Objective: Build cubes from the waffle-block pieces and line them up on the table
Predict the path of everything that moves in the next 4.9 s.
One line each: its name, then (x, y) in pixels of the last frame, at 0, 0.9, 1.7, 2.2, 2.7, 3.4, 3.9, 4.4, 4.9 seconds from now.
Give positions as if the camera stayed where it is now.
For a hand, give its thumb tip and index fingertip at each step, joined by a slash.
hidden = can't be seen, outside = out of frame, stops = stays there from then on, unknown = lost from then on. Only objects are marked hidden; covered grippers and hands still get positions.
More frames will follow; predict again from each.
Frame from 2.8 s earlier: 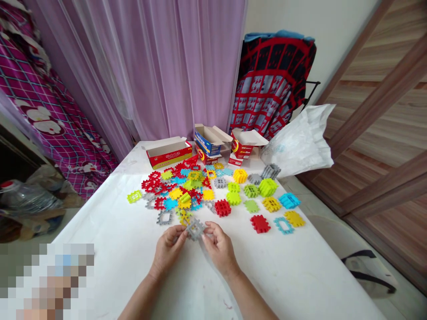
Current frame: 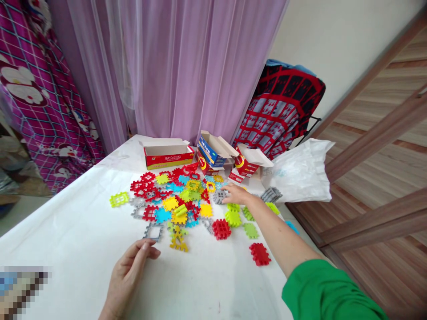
right hand: (223, 202)/(220, 191) (223, 203)/(220, 192) (225, 204)/(219, 190) (222, 203)/(214, 187) (222, 204)/(213, 189) (234, 185)/(228, 181) (232, 232)/(225, 227) (222, 245)/(212, 239) (224, 246)/(215, 242)

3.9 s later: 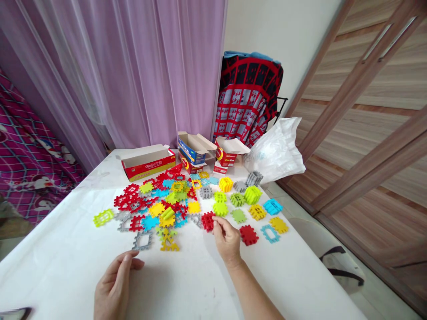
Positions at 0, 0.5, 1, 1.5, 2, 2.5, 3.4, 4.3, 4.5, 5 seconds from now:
red open-frame waffle piece: hidden hidden hidden hidden hidden hidden hidden (131, 205) (139, 203) (178, 231)
left hand: (133, 255)/(136, 257) (134, 256)/(137, 258) (138, 255)/(140, 256) (148, 235)/(149, 237) unknown
right hand: (217, 223)/(210, 220) (209, 237)/(199, 234) (211, 237)/(203, 236) (208, 241)/(200, 239) (209, 243)/(200, 238) (209, 242)/(201, 238) (208, 241)/(206, 241) (208, 245)/(203, 245) stops

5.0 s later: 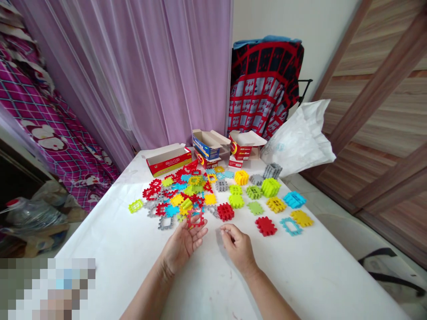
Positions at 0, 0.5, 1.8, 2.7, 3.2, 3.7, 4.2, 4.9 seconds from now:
red open-frame waffle piece: (195, 219) (204, 228) (209, 230) (222, 221) (226, 210) stops
left hand: (190, 218)/(200, 217) (200, 229)/(200, 228) (203, 230)/(202, 240) (203, 231)/(205, 234) (204, 234)/(205, 234) stops
right hand: (224, 232)/(220, 233) (221, 236)/(218, 231) (217, 239)/(215, 226) (222, 231)/(228, 219) (226, 216)/(235, 211) stops

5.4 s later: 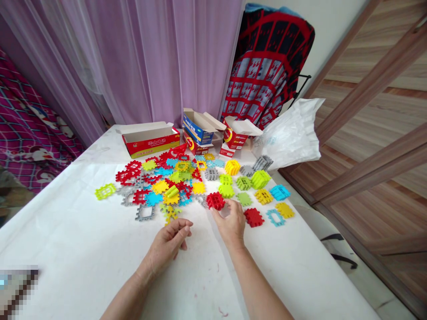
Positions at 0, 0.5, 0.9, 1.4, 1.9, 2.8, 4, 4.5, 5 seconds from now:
left hand: (193, 228)/(191, 226) (193, 227)/(192, 226) (193, 226)/(192, 226) (194, 227)/(192, 226) (194, 227)/(193, 226) (193, 226)/(192, 225) (193, 227)/(191, 226) (143, 207)/(146, 203) (130, 207)/(133, 201)
right hand: (215, 207)/(224, 202) (214, 209)/(224, 202) (213, 209)/(224, 202) (212, 209)/(224, 201) (213, 208)/(224, 202) (213, 208)/(224, 202) (217, 206)/(226, 202) (224, 207)/(226, 203) (225, 208)/(225, 203)

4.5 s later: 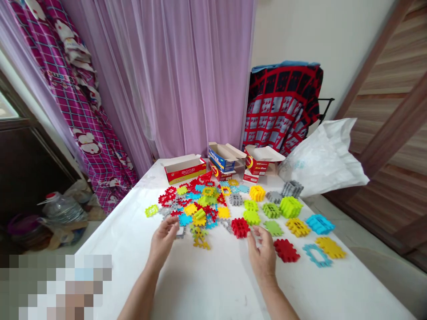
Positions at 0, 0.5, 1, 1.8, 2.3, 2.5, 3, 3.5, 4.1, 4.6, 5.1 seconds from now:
red waffle-block piece: (175, 215) (175, 215) (175, 215) (175, 215) (195, 231) (195, 232) (198, 230) (240, 222) stops
left hand: (179, 224)/(180, 221) (169, 223)/(171, 219) (169, 222)/(170, 223) (165, 220)/(167, 215) (168, 221)/(170, 216) (169, 222)/(171, 216) stops
right hand: (250, 233)/(252, 228) (250, 233)/(250, 229) (249, 234)/(250, 230) (244, 236)/(242, 232) (196, 242)/(196, 221) (195, 242)/(190, 220) (198, 237)/(193, 218) (244, 230)/(239, 206) stops

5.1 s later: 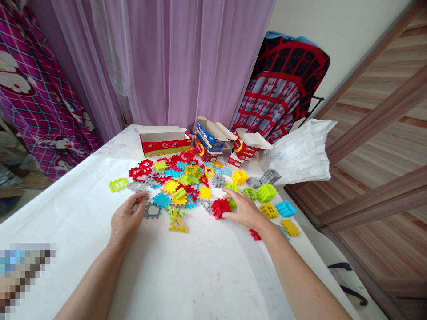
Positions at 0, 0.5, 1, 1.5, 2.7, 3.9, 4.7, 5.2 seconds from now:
right hand: (224, 214)/(221, 191) (223, 215)/(219, 192) (221, 215)/(216, 193) (221, 215)/(215, 193) (222, 217)/(214, 193) (220, 217)/(211, 194) (278, 190)/(273, 186) (231, 221)/(226, 221)

